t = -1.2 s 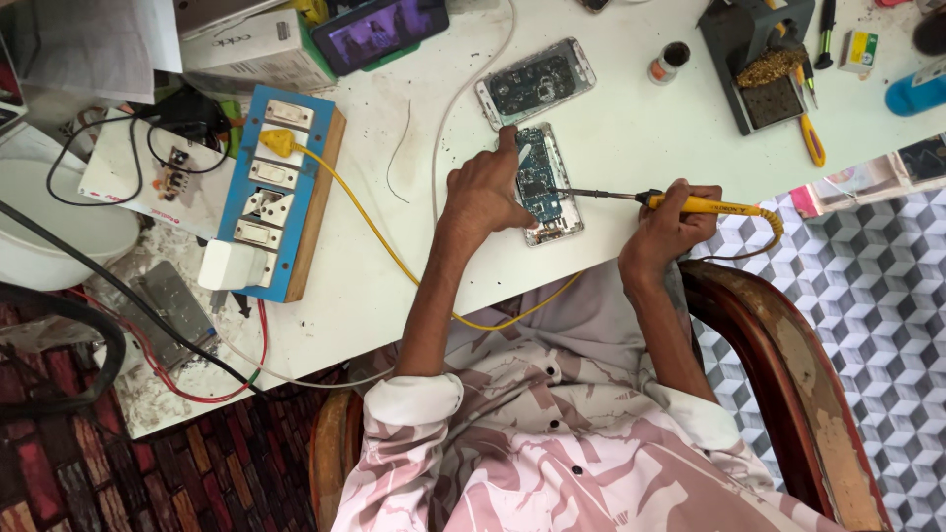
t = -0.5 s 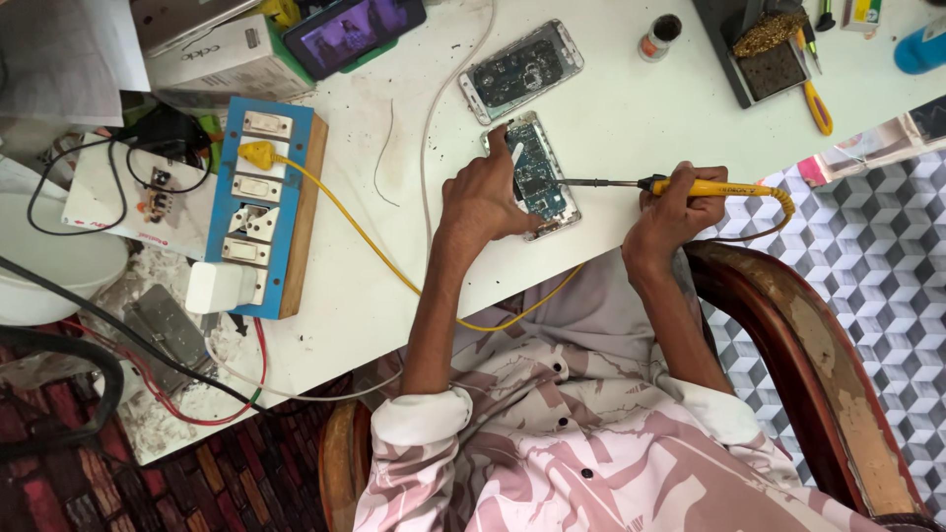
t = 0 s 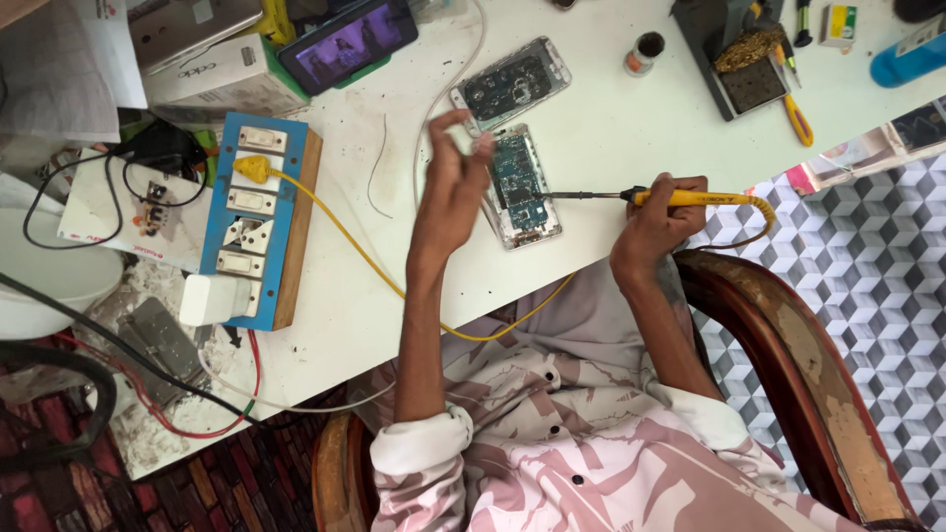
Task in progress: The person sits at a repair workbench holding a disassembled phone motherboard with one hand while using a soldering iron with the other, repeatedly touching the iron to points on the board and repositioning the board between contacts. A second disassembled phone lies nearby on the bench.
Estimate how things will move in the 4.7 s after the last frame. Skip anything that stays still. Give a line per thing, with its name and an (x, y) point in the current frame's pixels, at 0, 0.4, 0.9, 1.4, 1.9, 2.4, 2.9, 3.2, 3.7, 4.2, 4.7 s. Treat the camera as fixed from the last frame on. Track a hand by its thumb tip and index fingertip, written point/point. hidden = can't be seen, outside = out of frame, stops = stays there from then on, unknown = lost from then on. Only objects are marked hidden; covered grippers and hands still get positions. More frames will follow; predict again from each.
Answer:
thin metal tweezers: (473, 133) (476, 156) (481, 174) (479, 182) (478, 179) (468, 174) (469, 175) (466, 171) (465, 176) (468, 183) (478, 185)
left hand: (490, 147)/(465, 118) (476, 143)/(477, 132) (480, 158)/(487, 150) (467, 164)/(487, 168) (481, 162)/(465, 126) (475, 162)/(435, 125) (475, 164)/(456, 140) (470, 165)/(450, 138) (469, 167)/(451, 143) (465, 171)/(457, 147) (475, 173)/(469, 159)

